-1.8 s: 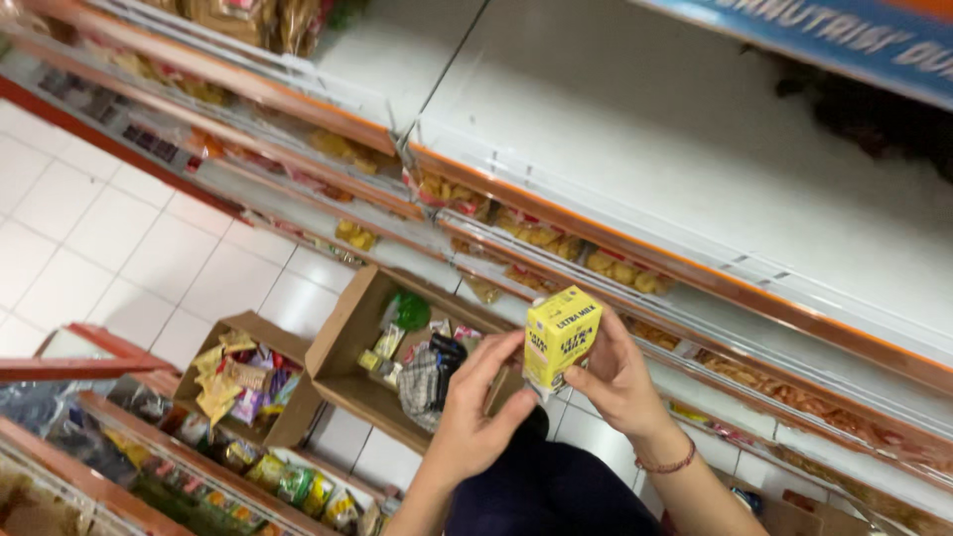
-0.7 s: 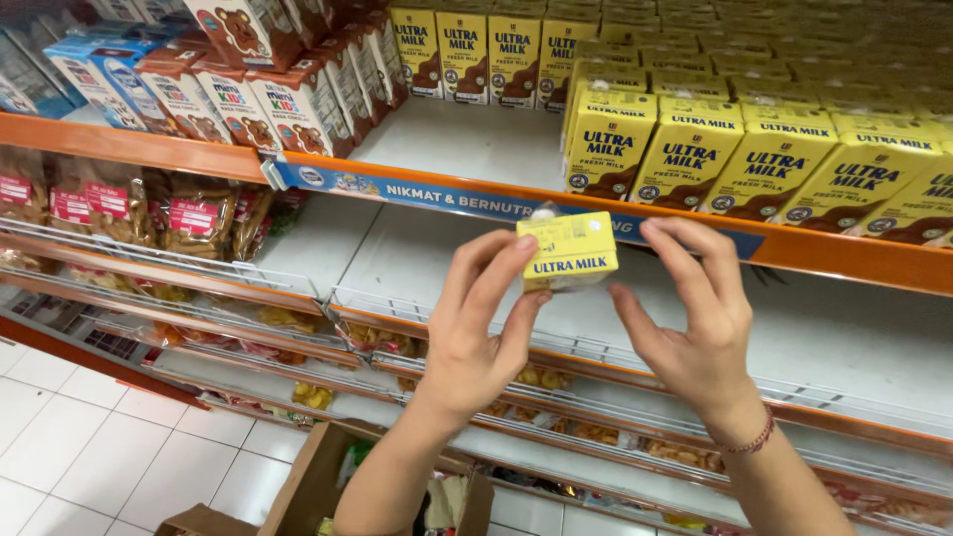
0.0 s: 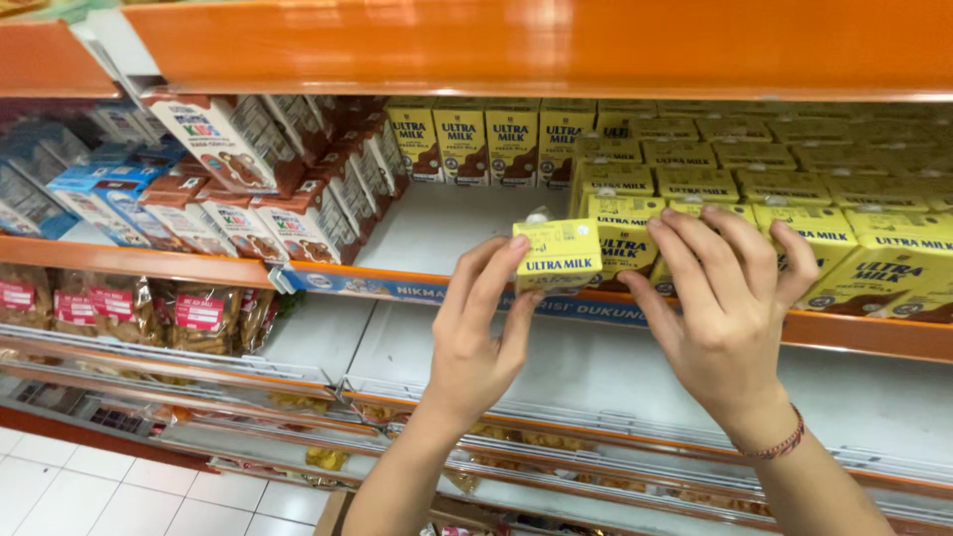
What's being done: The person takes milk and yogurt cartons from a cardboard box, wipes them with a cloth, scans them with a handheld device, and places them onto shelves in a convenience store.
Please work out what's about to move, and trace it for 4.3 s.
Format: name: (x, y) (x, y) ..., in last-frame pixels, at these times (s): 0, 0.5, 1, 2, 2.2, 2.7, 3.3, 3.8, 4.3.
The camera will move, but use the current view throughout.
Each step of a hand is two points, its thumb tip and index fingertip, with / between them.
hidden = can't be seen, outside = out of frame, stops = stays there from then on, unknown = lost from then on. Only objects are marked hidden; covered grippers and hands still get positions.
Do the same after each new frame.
yellow Ultra Milk carton: (557, 255) (547, 261) (563, 220) (575, 242) (571, 248) (621, 180) stops
left hand: (532, 292)/(522, 238) (531, 292)/(507, 250) (536, 259)/(528, 190) (578, 271)/(538, 217) (575, 280)/(534, 225) (532, 469)/(530, 454) outside outside outside
right hand: (635, 277)/(662, 227) (618, 260)/(657, 218) (626, 264)/(669, 224) (632, 289)/(669, 247) (622, 289)/(659, 249) (591, 447)/(610, 428) (438, 531)/(431, 513) outside outside

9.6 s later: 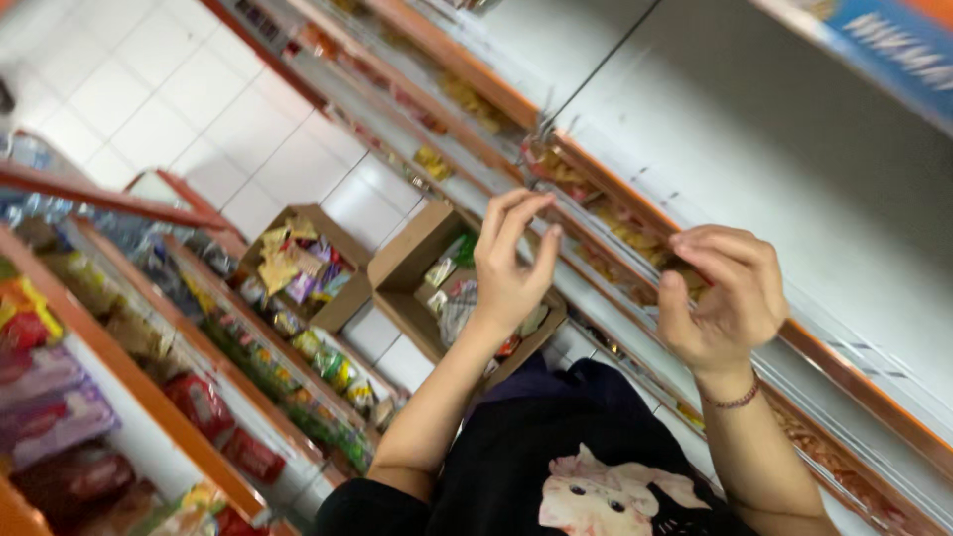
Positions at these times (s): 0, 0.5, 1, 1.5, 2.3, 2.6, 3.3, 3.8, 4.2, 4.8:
pink yogurt drink carton: hidden (467, 294) (467, 294) (472, 297) (498, 290) (528, 301) (563, 318) (652, 384) (642, 455) (552, 403)
olive green cloth: (524, 316) (524, 316) (524, 316) (524, 316) (524, 316) (529, 313) (532, 311) (635, 473) (569, 458) (478, 403)
black handheld barcode scanner: (494, 306) (494, 306) (483, 314) (480, 309) (474, 288) (474, 279) stops
left hand: (553, 227)/(547, 197) (437, 324)/(431, 311) (462, 301)/(458, 294) (467, 299)/(468, 294) (485, 306)/(480, 301) (509, 316)/(503, 309) (550, 333)/(520, 286) (642, 519)/(641, 469) (606, 503)/(584, 438) (462, 424)/(474, 360)
right hand: (667, 256)/(688, 244) (471, 280)/(463, 269) (483, 297)/(477, 290) (490, 297)/(485, 290) (498, 284)/(497, 280) (532, 291)/(530, 288) (578, 332)/(550, 313) (694, 371)/(637, 336) (652, 430)/(628, 390) (594, 381)/(556, 349)

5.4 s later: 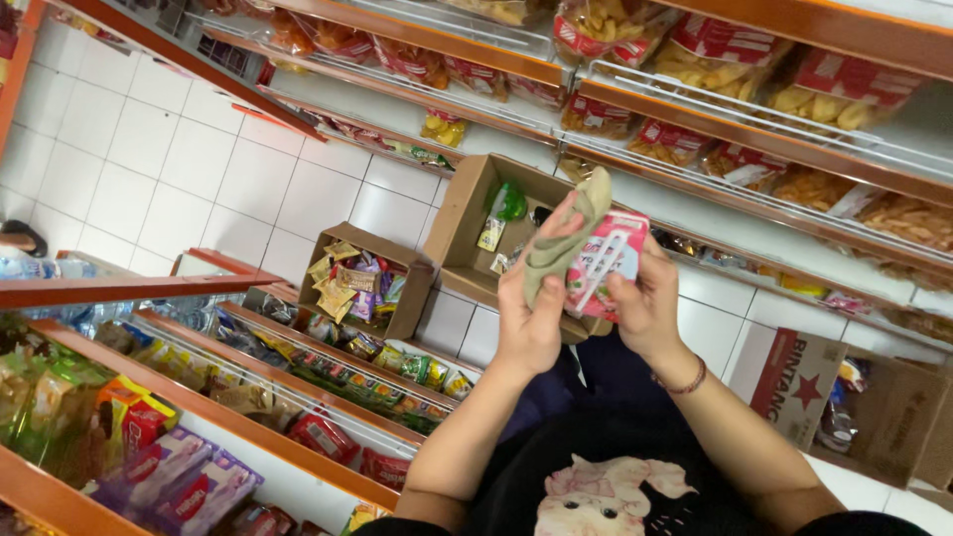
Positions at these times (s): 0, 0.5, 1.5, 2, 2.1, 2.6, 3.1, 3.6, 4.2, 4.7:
pink yogurt drink carton: (608, 265) (694, 205) (639, 264) (640, 275) (643, 275) (630, 261) (654, 219) (678, 247) (645, 251) (637, 239)
olive green cloth: (567, 238) (569, 281) (581, 233) stops
black and white checkered cloth: (513, 274) (513, 274) (534, 265) (529, 263) (532, 262) (586, 211) (660, 187) (662, 228) (644, 205) (672, 152)
left hand: (561, 269)/(579, 215) (562, 277)/(576, 276) (555, 294)/(525, 259) (541, 284)/(524, 267) (530, 276)/(515, 252) (567, 278)/(575, 229) (626, 298)/(638, 236) (595, 305)/(588, 251) (583, 277)/(584, 227) (615, 256)/(606, 218)
right hand: (609, 273)/(593, 247) (717, 208)/(676, 180) (660, 259)/(633, 245) (645, 275)/(644, 253) (648, 273)/(646, 253) (636, 256)/(624, 234) (660, 247)/(621, 226) (697, 250)/(658, 213) (677, 233)/(648, 215) (611, 260)/(612, 225)

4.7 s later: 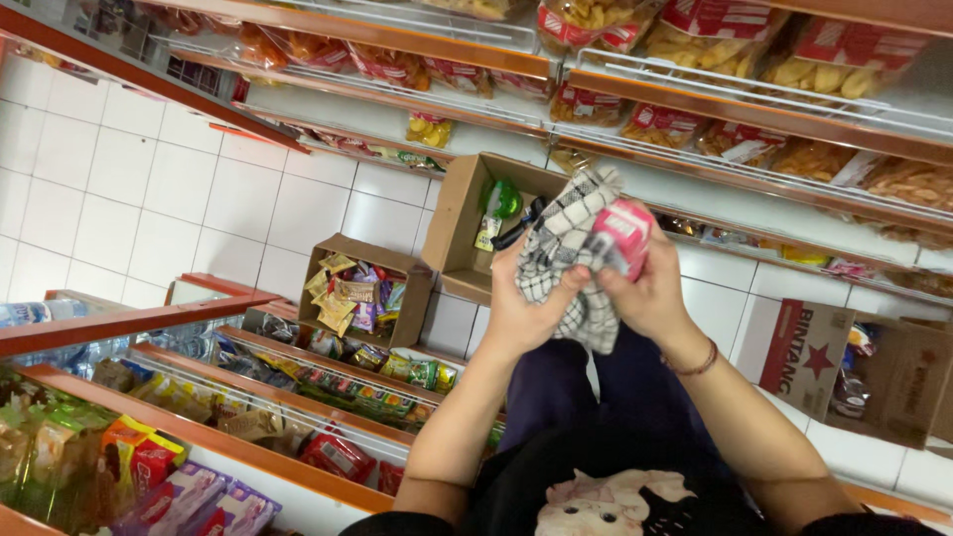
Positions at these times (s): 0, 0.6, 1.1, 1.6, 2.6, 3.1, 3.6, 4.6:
pink yogurt drink carton: (621, 241) (641, 213) (626, 253) (621, 260) (611, 210) (635, 228) (670, 246) outside
black and white checkered cloth: (569, 253) (543, 277) (548, 288) (539, 274) stops
black handheld barcode scanner: (518, 225) (518, 225) (518, 225) (523, 234) (563, 283) (571, 254) (555, 243) hidden
left hand: (596, 267)/(583, 224) (571, 281)/(547, 261) (552, 265)/(544, 278) (529, 263)/(519, 247) (568, 343)/(568, 310) (580, 289)/(559, 255) (603, 294)/(608, 263) unknown
right hand: (593, 270)/(593, 227) (656, 226)/(632, 197) (612, 262)/(618, 247) (607, 270)/(615, 254) (608, 220)/(617, 192) (616, 248)/(643, 215) (645, 271)/(670, 218) outside

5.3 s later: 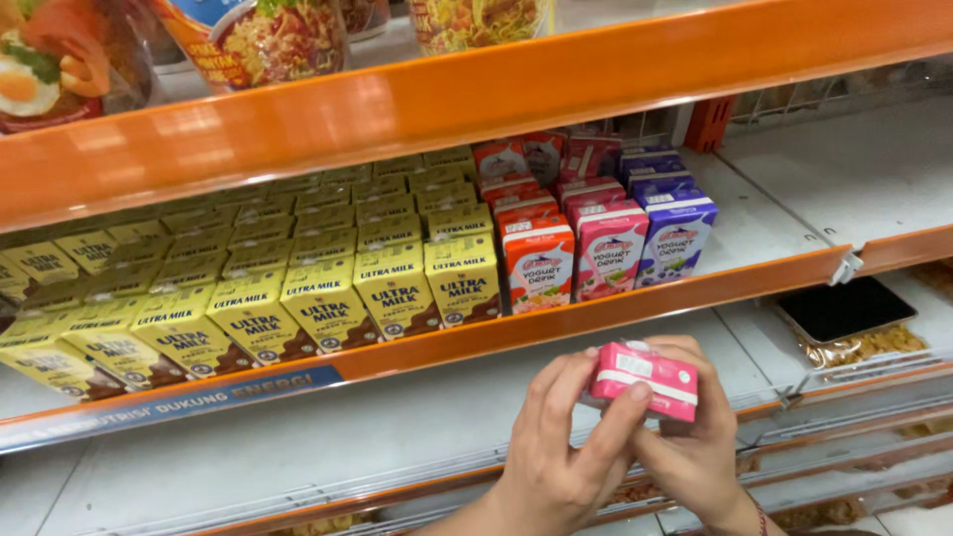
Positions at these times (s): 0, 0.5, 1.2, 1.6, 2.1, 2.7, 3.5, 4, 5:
pink yogurt drink carton: (645, 383) (666, 285) (668, 245) (659, 251) (644, 256) (645, 263) hidden hidden hidden
left hand: (623, 421)/(640, 389) (663, 333)/(654, 277) (671, 292)/(656, 236) (662, 295)/(646, 242) (647, 294)/(631, 242) (617, 372)/(620, 347) outside outside outside
right hand: (613, 415)/(651, 355) (673, 311)/(703, 243) (671, 294)/(701, 246) (676, 290)/(705, 242) (672, 292)/(700, 246) (677, 350)/(735, 317) outside outside outside

